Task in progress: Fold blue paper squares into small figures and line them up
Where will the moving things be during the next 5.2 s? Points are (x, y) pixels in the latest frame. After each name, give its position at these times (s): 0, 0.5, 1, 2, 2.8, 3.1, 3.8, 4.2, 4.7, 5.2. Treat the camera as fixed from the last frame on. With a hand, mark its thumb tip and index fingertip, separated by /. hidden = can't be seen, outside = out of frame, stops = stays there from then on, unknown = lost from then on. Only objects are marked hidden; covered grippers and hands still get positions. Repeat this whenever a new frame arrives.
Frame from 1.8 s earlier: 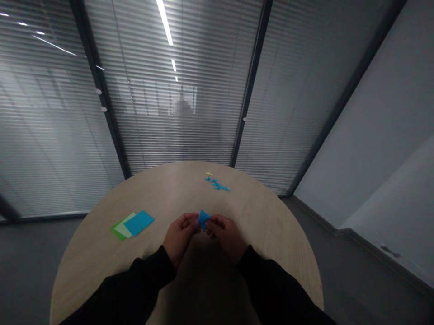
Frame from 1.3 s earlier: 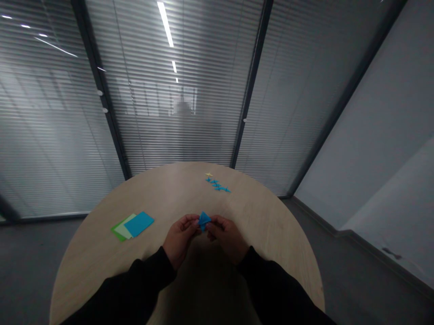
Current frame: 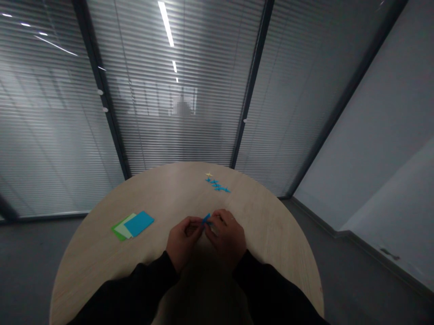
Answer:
folded blue paper piece: (206, 219) (204, 221) (205, 223) (204, 226) (205, 227) (206, 227) (207, 226) (205, 227) (204, 230) (207, 230)
left hand: (207, 226)/(204, 222) (201, 219)/(202, 217) (203, 224)/(200, 221) (206, 229)/(204, 224) (204, 225)/(204, 223) (206, 228)/(204, 225) (205, 226)/(203, 226) stops

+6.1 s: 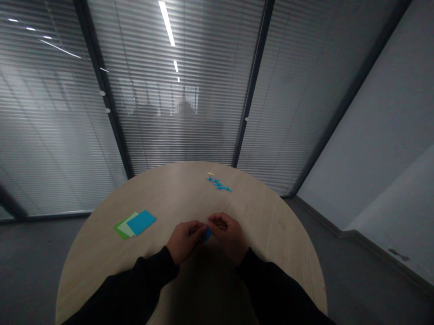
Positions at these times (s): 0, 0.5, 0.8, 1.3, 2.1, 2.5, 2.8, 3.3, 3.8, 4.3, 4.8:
folded blue paper piece: (207, 233) (202, 225) (204, 226) (205, 227) (205, 236) (205, 237) (205, 238) (203, 239) (204, 233) (206, 229) (207, 221)
left hand: (207, 226)/(208, 232) (204, 220)/(203, 226) (205, 222)/(205, 228) (207, 223)/(208, 227) (210, 230)/(207, 234) (210, 228)/(208, 233) (210, 228)/(208, 233) (209, 226)/(207, 233) (207, 223)/(206, 228) (206, 221)/(206, 224) (206, 222)/(207, 223)
right hand: (208, 221)/(208, 220) (203, 226)/(203, 230) (204, 227)/(206, 231) (205, 227)/(208, 233) (205, 239)/(209, 241) (205, 240)/(210, 241) (205, 241)/(210, 242) (204, 236)/(207, 241) (204, 234)/(208, 239) (201, 232)/(206, 238) (206, 222)/(205, 226)

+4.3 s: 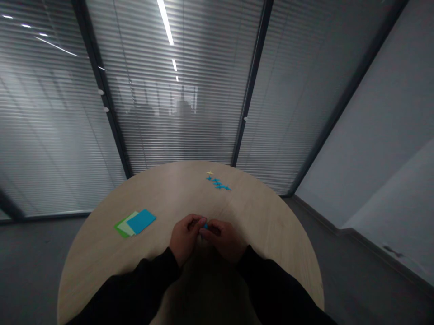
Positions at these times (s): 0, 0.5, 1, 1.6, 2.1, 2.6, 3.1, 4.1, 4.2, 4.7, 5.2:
folded blue paper piece: (205, 227) (207, 220) (206, 221) (210, 218) (210, 220) (209, 221) (208, 221) (203, 221) (203, 221) (204, 220) (204, 218)
left hand: (206, 220)/(206, 223) (205, 221)/(206, 222) (204, 221)/(205, 225) (208, 222)/(207, 225) (209, 224)/(208, 227) (206, 222)/(204, 229) (207, 222)/(206, 227) (210, 226)/(208, 220) (209, 225)/(207, 219) (205, 220)/(202, 212) (203, 218)/(200, 213)
right hand: (200, 230)/(206, 237) (206, 220)/(205, 225) (206, 221)/(207, 226) (209, 217)/(212, 222) (210, 218)/(211, 222) (211, 217)/(211, 221) (209, 220)/(209, 215) (210, 220)/(211, 220) (209, 220)/(211, 221) (211, 222)/(208, 221) (210, 221)/(207, 221)

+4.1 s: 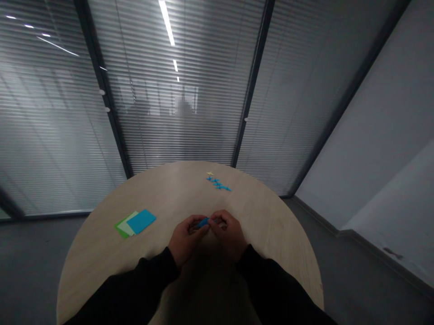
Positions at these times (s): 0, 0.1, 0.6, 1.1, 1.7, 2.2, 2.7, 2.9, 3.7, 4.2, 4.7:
left hand: (210, 226)/(207, 220) (209, 226)/(207, 220) (205, 221)/(202, 213) (203, 219)/(200, 214) (202, 217)/(200, 214) (207, 224)/(204, 213) (204, 223)/(203, 220) (203, 223)/(202, 221) (208, 229)/(207, 222) (209, 227)/(208, 220) (206, 226)/(204, 219)
right hand: (210, 221)/(211, 221) (209, 221)/(211, 221) (211, 222)/(208, 221) (210, 221)/(206, 221) (210, 225)/(205, 223) (210, 225)/(206, 225) (206, 230)/(204, 228) (206, 232)/(204, 230) (210, 229)/(208, 230) (210, 226)/(209, 228) (207, 227)/(211, 214)

